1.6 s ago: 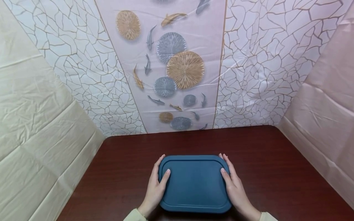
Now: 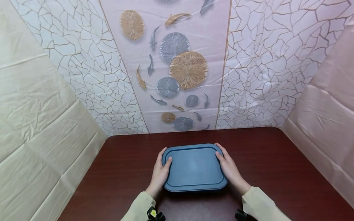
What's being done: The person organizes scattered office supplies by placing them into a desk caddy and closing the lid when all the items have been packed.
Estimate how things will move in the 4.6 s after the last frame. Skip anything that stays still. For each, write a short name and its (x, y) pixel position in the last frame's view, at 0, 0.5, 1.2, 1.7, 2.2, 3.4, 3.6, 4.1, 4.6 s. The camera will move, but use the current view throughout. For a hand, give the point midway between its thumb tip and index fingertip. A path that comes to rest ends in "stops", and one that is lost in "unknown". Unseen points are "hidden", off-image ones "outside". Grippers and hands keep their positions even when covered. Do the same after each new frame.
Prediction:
left hand: (173, 151) (173, 150) (173, 151) (174, 150) (175, 150) (177, 150) (183, 153) (185, 156) (182, 152)

